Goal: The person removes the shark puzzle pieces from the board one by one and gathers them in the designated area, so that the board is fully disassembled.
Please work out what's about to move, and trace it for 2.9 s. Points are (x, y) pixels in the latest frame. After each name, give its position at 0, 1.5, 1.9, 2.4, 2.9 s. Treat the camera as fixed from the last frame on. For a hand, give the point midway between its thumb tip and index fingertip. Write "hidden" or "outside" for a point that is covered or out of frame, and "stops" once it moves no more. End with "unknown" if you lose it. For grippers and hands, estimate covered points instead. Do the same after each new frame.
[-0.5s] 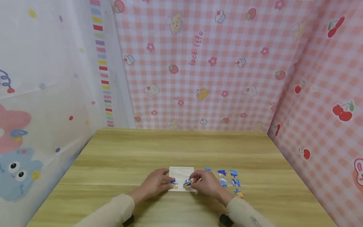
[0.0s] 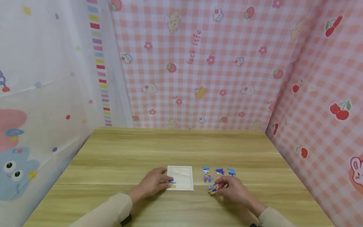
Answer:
blue and yellow puzzle piece: (214, 188) (222, 192) stops
right hand: (212, 185) (173, 182) stops

